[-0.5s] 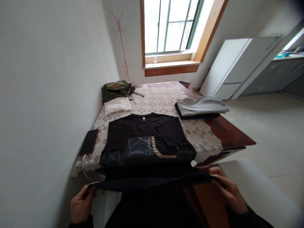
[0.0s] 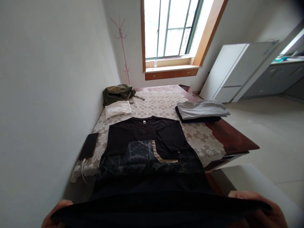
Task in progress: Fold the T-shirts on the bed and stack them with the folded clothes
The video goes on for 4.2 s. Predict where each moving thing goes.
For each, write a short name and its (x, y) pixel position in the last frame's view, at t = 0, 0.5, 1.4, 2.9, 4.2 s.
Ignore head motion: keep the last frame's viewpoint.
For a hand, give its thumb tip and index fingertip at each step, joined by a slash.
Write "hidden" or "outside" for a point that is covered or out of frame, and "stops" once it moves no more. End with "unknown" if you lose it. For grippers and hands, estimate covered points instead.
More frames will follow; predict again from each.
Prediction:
black T-shirt: (148, 152) (148, 149) (149, 142) stops

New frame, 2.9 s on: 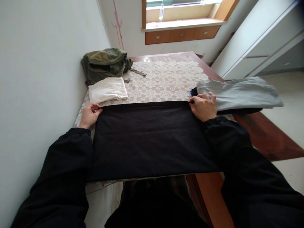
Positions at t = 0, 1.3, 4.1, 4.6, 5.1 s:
left hand: (103, 110)/(101, 107) (103, 109)/(100, 109) (78, 183)/(81, 183) (82, 186)/(83, 185) (83, 190)/(82, 186)
right hand: (190, 103)/(188, 103) (190, 102)/(189, 102) (225, 166)/(222, 168) (224, 166)/(222, 165) (228, 175)/(220, 170)

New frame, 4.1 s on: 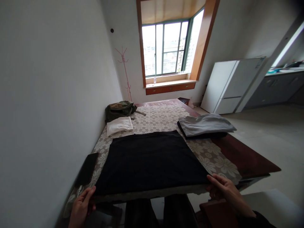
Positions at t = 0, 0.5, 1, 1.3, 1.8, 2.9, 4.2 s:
left hand: (95, 188)/(94, 193) (97, 192)/(94, 198) (97, 197)/(94, 199) (95, 196)/(91, 204) (95, 199)/(84, 209) (137, 172)/(137, 160) (149, 153)/(149, 145)
right hand: (206, 177)/(210, 183) (206, 178)/(210, 181) (210, 185)/(210, 186) (210, 185)/(218, 193) (212, 184)/(220, 188) (163, 171)/(159, 158) (150, 154)/(147, 146)

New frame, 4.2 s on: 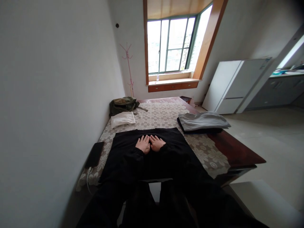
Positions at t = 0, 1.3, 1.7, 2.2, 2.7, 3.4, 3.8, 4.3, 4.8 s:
left hand: (149, 144)/(150, 138) (128, 137)/(125, 132) (125, 138)/(123, 132) (123, 153)/(123, 145) (155, 180)/(154, 152) (154, 178)/(153, 150) (145, 177)/(147, 151) (125, 176)/(129, 152) (116, 176)/(119, 153)
right hand: (150, 145)/(148, 138) (170, 135)/(171, 129) (171, 135)/(172, 129) (180, 146)/(178, 139) (153, 174)/(150, 152) (154, 178)/(148, 151) (164, 175)/(155, 153) (179, 172)/(170, 151) (189, 170)/(178, 152)

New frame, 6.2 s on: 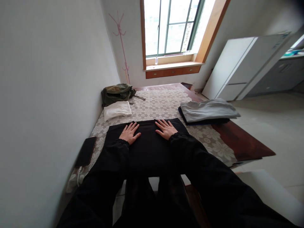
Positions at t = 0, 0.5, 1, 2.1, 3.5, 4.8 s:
black T-shirt: (148, 148) (148, 148) (148, 148) (148, 148) (146, 148) (149, 167)
left hand: (140, 134)/(139, 125) (123, 132)/(120, 126) (115, 148)/(112, 139) (136, 159)/(136, 146) (94, 188)/(96, 188) (71, 189)/(71, 210)
right hand: (156, 131)/(155, 123) (168, 127)/(170, 120) (178, 140)/(176, 130) (163, 156)/(159, 144) (209, 170)/(206, 179) unknown

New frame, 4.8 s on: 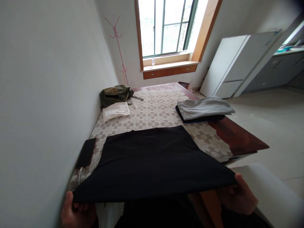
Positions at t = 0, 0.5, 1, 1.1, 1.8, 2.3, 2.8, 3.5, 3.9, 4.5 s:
black T-shirt: (148, 165) (149, 155) (148, 146) stops

